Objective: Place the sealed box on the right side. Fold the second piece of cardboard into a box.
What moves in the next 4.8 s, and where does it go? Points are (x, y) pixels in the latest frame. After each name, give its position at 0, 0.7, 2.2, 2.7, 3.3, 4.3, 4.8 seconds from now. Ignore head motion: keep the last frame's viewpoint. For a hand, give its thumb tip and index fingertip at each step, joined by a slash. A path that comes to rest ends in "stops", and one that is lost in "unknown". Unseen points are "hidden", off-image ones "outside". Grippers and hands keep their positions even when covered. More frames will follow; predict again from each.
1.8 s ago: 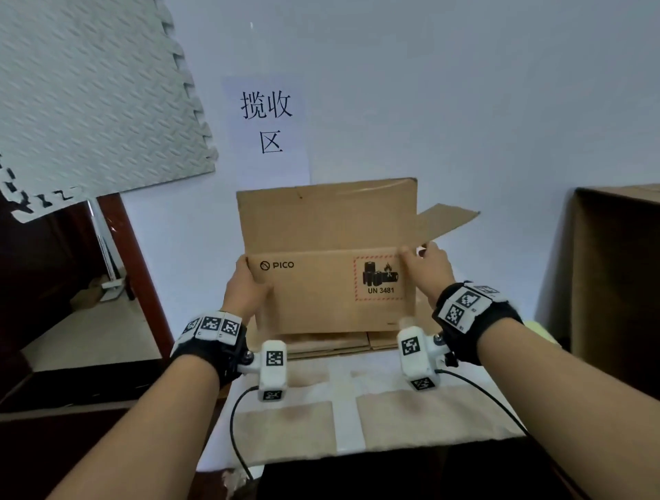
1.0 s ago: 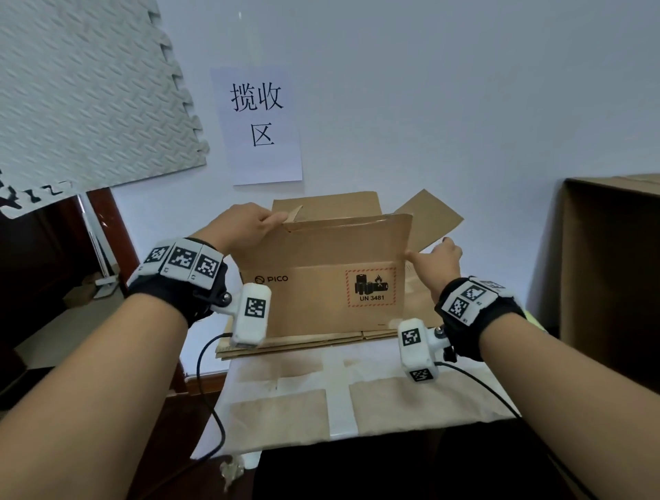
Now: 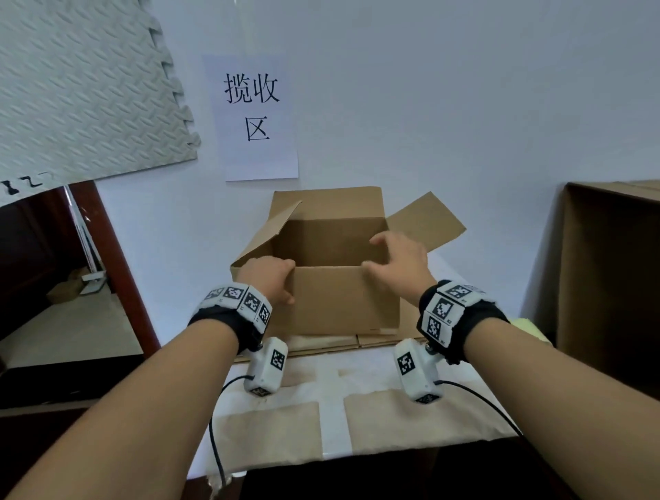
open brown PICO cardboard box: (328, 263) (327, 264) (427, 137) (618, 245) (654, 402) outside outside
left hand: (293, 298)/(288, 278) (288, 298)/(284, 267) (310, 197)/(340, 152) (420, 254)/(437, 226) (444, 298)/(449, 277) (425, 291)/(431, 269) (290, 307)/(292, 286)
right hand: (364, 259)/(370, 240) (346, 293)/(378, 288) (458, 234)/(479, 250) (586, 299)/(609, 312) (593, 418)/(620, 436) (590, 289)/(579, 282) (411, 264)/(399, 255)

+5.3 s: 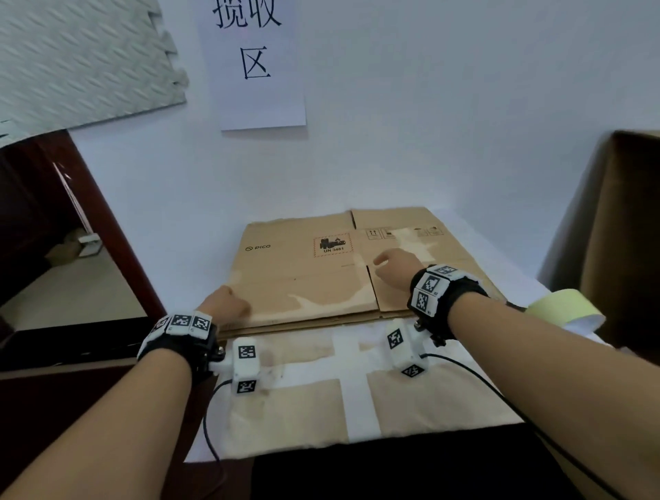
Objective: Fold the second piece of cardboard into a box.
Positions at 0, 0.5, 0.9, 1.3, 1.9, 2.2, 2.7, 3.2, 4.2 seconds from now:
PICO cardboard box with torn tape marks: (345, 266) (345, 266) (349, 260) (343, 255) (317, 158) (331, 71) outside outside outside
left hand: (246, 310)/(233, 303) (242, 279)/(245, 279) (242, 277)/(232, 284) (239, 263)/(239, 257) (222, 146)/(218, 122) (267, 78)/(269, 37) outside outside (400, 156)/(395, 153)
right hand: (384, 269)/(377, 265) (383, 288)/(379, 298) (385, 294)/(383, 301) (386, 295)/(383, 291) (366, 244)/(376, 208) (362, 231)/(389, 165) (359, 156)/(432, 67) (480, 105)/(484, 72) (485, 101)/(479, 119)

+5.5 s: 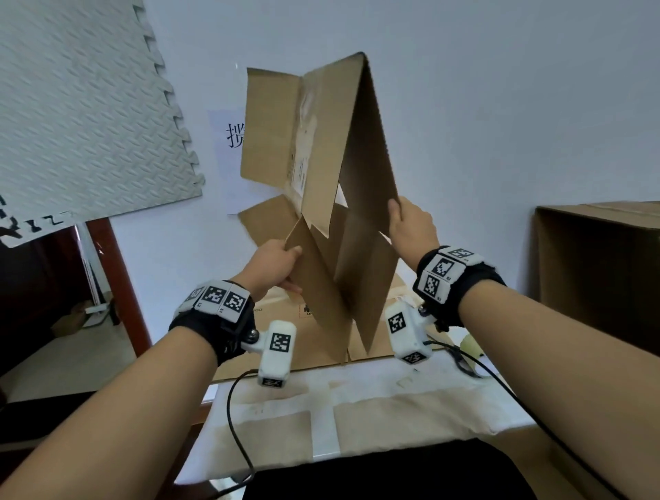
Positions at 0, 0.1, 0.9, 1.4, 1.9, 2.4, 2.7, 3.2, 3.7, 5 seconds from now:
PICO cardboard box with torn tape marks: (330, 206) (330, 216) (338, 250) (312, 238) (308, 246) (309, 256) (310, 259) (326, 265) (319, 269) (325, 271)
left hand: (300, 247)/(303, 256) (294, 244)/(298, 253) (269, 225)/(272, 227) (246, 206)/(254, 205) (259, 231)/(265, 232) (254, 261)/(266, 264) (269, 272)/(276, 272) (285, 302)/(284, 312) (312, 277)/(311, 264) (319, 288)/(321, 283)
right hand: (393, 201)/(388, 213) (406, 203)/(401, 214) (405, 249)/(416, 232) (396, 233)/(399, 216) (395, 232)/(391, 207) (345, 259)/(348, 230) (342, 257)/(345, 226) (355, 299)/(363, 278) (348, 299)/(358, 279) (401, 267)/(401, 247)

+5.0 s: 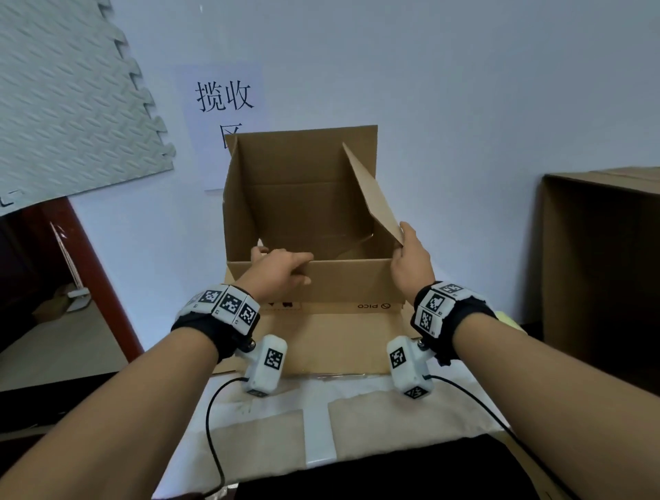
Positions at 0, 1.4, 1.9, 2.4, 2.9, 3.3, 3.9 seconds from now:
PICO cardboard box with torn tape marks: (315, 253) (310, 297) stops
left hand: (308, 272)/(310, 267) (301, 319)/(296, 314) (302, 318)/(298, 310) (272, 265)/(276, 258) (230, 239)/(230, 227) (294, 284)/(293, 284) (287, 302)/(291, 287)
right hand: (401, 246)/(401, 223) (331, 316)/(342, 266) (334, 320)/(354, 299) (333, 321)/(347, 292) (331, 323)/(346, 293) (333, 318)/(344, 290) (331, 320)/(341, 287)

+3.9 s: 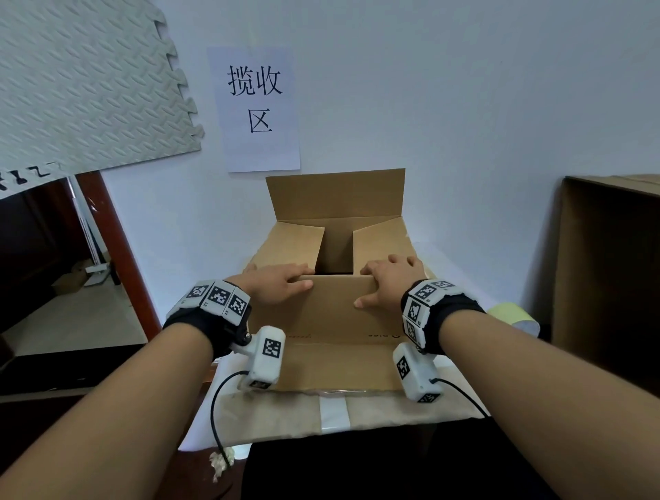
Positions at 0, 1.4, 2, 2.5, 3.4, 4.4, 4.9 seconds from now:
left hand: (311, 280)/(314, 268) (239, 246)/(270, 265) (242, 290)/(244, 272) (258, 248)/(253, 255) (302, 251)/(306, 246) (303, 253)/(305, 250) (293, 246)/(281, 234)
right hand: (351, 301)/(361, 270) (435, 293)/(409, 267) (419, 283)/(409, 261) (411, 255)/(430, 240) (352, 196)/(346, 184) (339, 213)/(348, 224) (370, 239)/(357, 233)

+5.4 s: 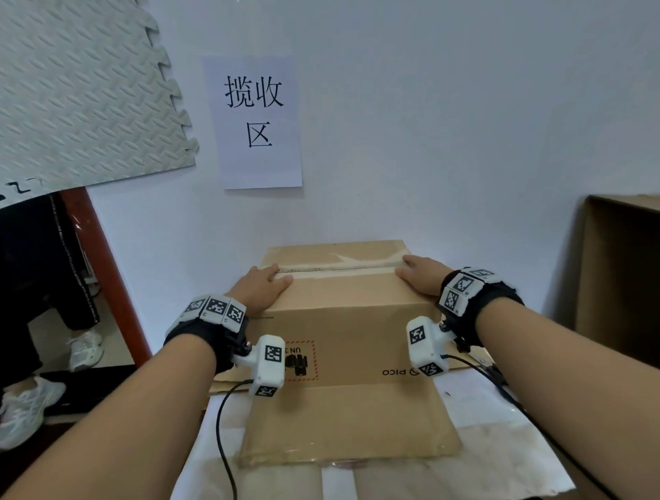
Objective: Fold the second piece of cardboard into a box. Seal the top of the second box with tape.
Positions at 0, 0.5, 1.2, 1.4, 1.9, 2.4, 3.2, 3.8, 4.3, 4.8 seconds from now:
PICO cardboard box with torn tape marks: (342, 322) (346, 336) (355, 348) (356, 346) (355, 346) stops
left hand: (290, 277)/(277, 265) (292, 283)/(282, 268) (293, 288)/(295, 283) (302, 289)/(304, 282) (326, 291)/(332, 275) (345, 291)/(352, 277) stops
right hand: (398, 268)/(406, 256) (423, 283)/(422, 263) (434, 288)/(433, 274) (437, 289)/(435, 275) (436, 289)/(434, 274) (437, 285)/(435, 276) (509, 369)/(509, 362) (497, 372)/(507, 375) (502, 381)/(507, 379) (509, 385)/(491, 361)

